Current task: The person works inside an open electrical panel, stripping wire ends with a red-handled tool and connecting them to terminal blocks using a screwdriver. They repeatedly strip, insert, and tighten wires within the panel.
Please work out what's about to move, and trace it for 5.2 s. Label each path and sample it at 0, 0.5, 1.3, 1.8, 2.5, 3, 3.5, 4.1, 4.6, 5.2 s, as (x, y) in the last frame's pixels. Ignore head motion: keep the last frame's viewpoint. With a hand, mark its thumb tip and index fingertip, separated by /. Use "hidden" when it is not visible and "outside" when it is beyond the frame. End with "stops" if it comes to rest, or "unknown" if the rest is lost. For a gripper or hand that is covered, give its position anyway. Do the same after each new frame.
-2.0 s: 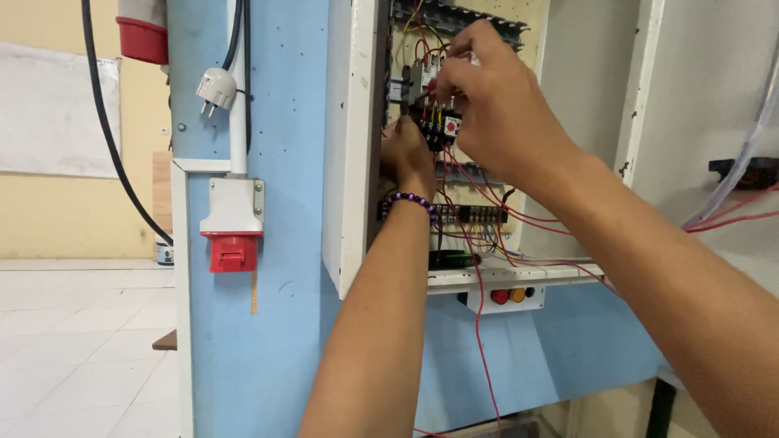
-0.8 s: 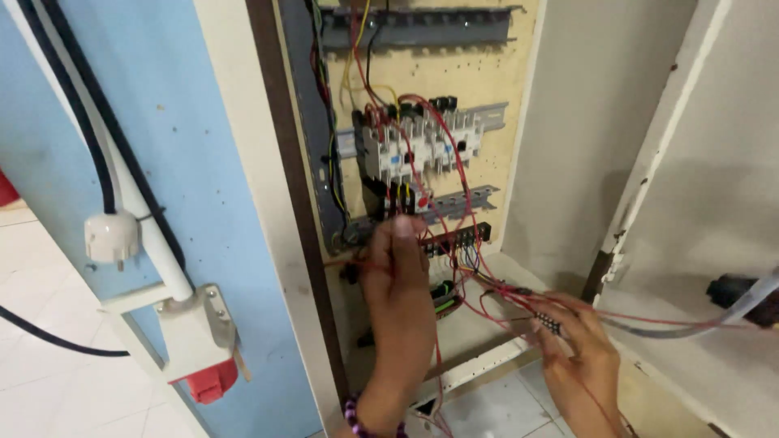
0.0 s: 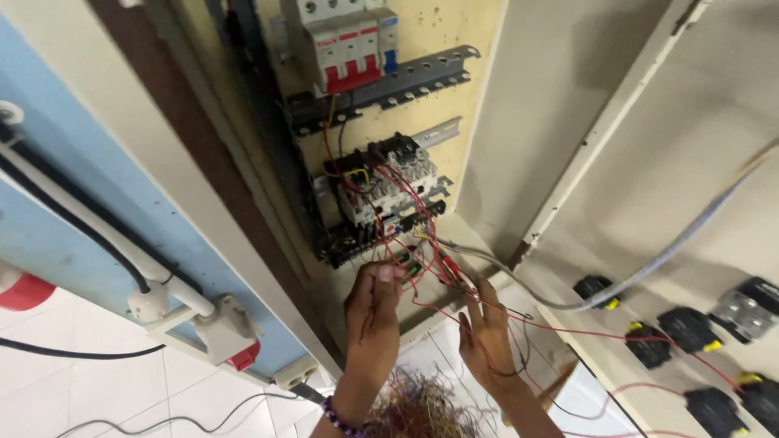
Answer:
red wire: (396, 268) (386, 270) (385, 264) (381, 255) (402, 290) (380, 316) (386, 284) (389, 294) (401, 303) (412, 318)
long red wire: (444, 314) (444, 314) (503, 323) (593, 435) (514, 308) (437, 255) (443, 240) (453, 248) (464, 258) (469, 263)
left hand: (386, 271)/(403, 280) (371, 268)/(390, 276) (367, 266)/(389, 274) (372, 259)/(391, 268) (405, 298)/(416, 295) (397, 301)/(410, 299) (382, 305)/(402, 315) (421, 310)/(429, 301) (429, 318)/(430, 299) (441, 316)/(437, 319)
right hand: (469, 313)/(463, 295) (469, 399)/(463, 390) (506, 305)/(501, 310) outside (487, 362)/(471, 320) (424, 316)/(405, 295) (440, 303)/(429, 292) (451, 303)/(436, 301) (446, 310)/(432, 310) (447, 316)/(442, 314)

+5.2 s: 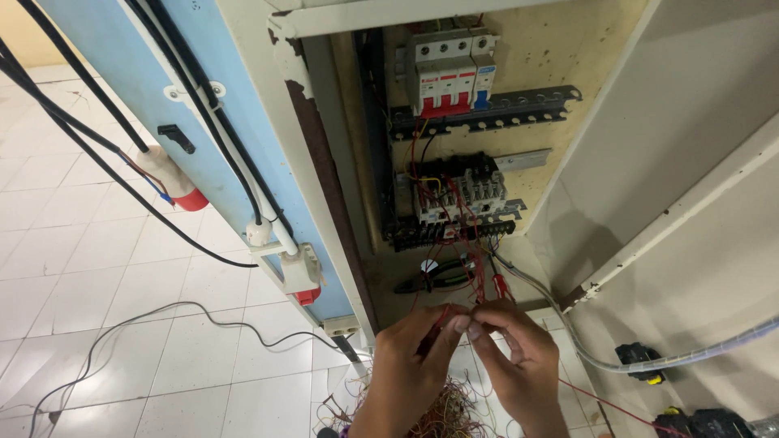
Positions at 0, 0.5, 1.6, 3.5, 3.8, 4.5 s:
green and black pliers: (437, 277) (437, 277) (437, 277) hidden hidden (528, 408)
red wire: (438, 316) (431, 304) (421, 305) (373, 283) (372, 290) (378, 297)
long red wire: (475, 290) (477, 287) (467, 282) (462, 293) (460, 304) (457, 311)
left hand: (461, 325)/(459, 326) (447, 316)/(455, 315) (443, 303)/(444, 309) (464, 338)/(465, 331) (464, 347)/(462, 345) (458, 352)/(444, 365)
right hand: (468, 327)/(465, 323) (480, 325)/(477, 316) (426, 318)/(427, 325) unknown

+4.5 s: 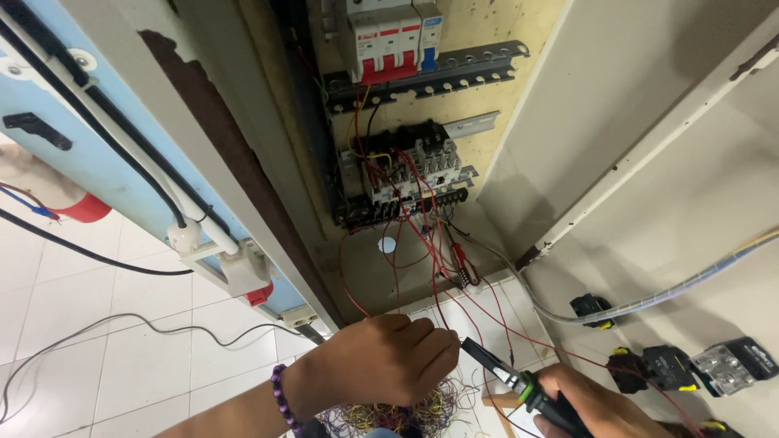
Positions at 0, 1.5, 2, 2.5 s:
green and black pliers: (523, 387) hidden (509, 406) (507, 404)
red wire: (348, 292) (370, 294) (379, 291) (380, 292)

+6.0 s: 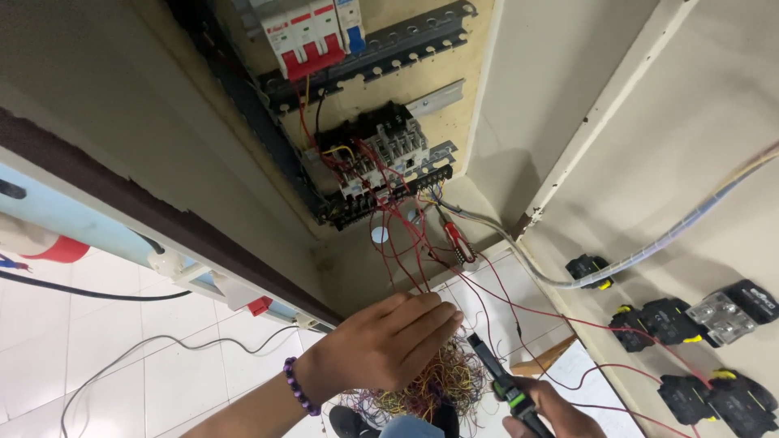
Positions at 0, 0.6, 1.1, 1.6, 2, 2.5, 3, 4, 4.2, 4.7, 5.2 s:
green and black pliers: (511, 393) (503, 389) (500, 389) (497, 389) (494, 388) (501, 390) (496, 396) (510, 407) (509, 404) (432, 315) (406, 273)
red wire: (399, 268) (393, 273) (399, 274) (396, 274) (393, 276) (395, 273) (394, 273) (397, 284) (400, 276) (372, 263) (356, 247)
long red wire: (420, 263) (412, 269) (414, 269) (414, 269) (411, 271) (412, 270) (411, 270) (414, 282) (414, 275) (392, 248) (381, 236)
left hand: (446, 335)/(456, 320) (441, 339)/(446, 323) (440, 338)/(446, 325) (444, 338)/(448, 326) (442, 340)/(448, 326) (435, 337)/(444, 329) (435, 338)/(444, 326) (446, 348)/(444, 338) (443, 325)/(435, 329) (366, 277)/(373, 269) (356, 260)/(365, 253)
right hand: (504, 419)/(504, 386) (494, 407)/(505, 408) unknown

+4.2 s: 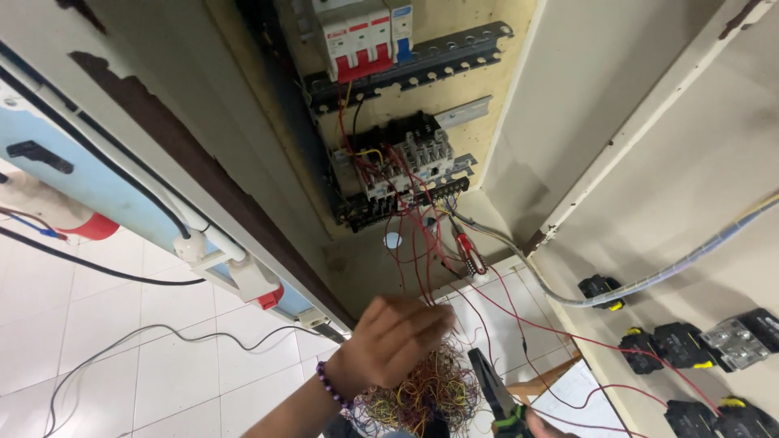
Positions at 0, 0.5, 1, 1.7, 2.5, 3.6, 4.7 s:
red and white handled screwdriver: (466, 247) (466, 247) (466, 247) (466, 247) (494, 248) (510, 303) (387, 290)
green and black pliers: (506, 417) (436, 322) (412, 278) stops
red wire: (416, 275) (389, 262) (372, 246) (378, 254) (365, 232) (369, 224) hidden
long red wire: (430, 275) (409, 249) (397, 238) (400, 248) (393, 228) (394, 220) (394, 237)
left hand: (455, 326)/(447, 329) (382, 274)/(388, 267) (371, 259)/(380, 252) (387, 264)/(384, 254) (365, 241)/(364, 231) (356, 220)/(354, 207) (357, 230)/(360, 193)
right hand: (520, 404)/(488, 410) (431, 339)/(436, 343) (408, 287)/(407, 278) (473, 258)/(486, 262) (503, 265)/(509, 239) (510, 324)/(539, 318) (383, 302)/(393, 312)

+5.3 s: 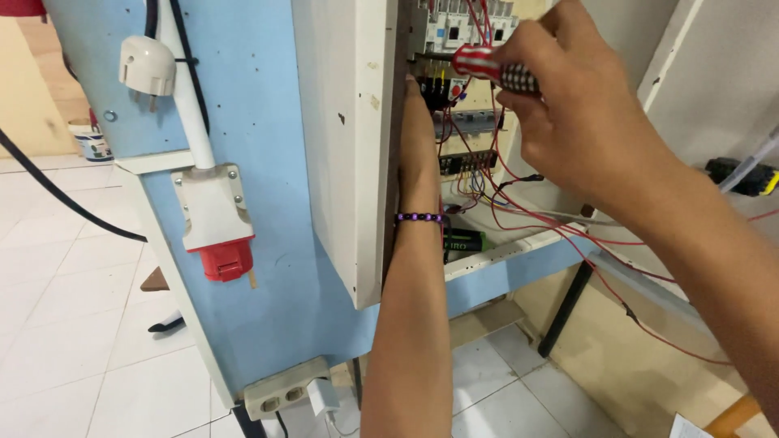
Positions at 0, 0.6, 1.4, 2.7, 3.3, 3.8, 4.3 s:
red and white handled screwdriver: (481, 64) (501, 61) (503, 58) (503, 59) (497, 57) (489, 63) (498, 70)
left hand: (396, 82)/(393, 101) (416, 79)/(417, 63) (419, 80)/(418, 68) (412, 74)/(417, 63) (413, 68)/(433, 62) (415, 60)/(434, 74) (420, 73)/(442, 68)
right hand: (521, 93)/(500, 63) (497, 77)/(517, 25) (507, 68)/(515, 53) (510, 79)/(519, 47) (510, 77)/(520, 35) (508, 95)/(523, 46) (521, 113)/(531, 75)

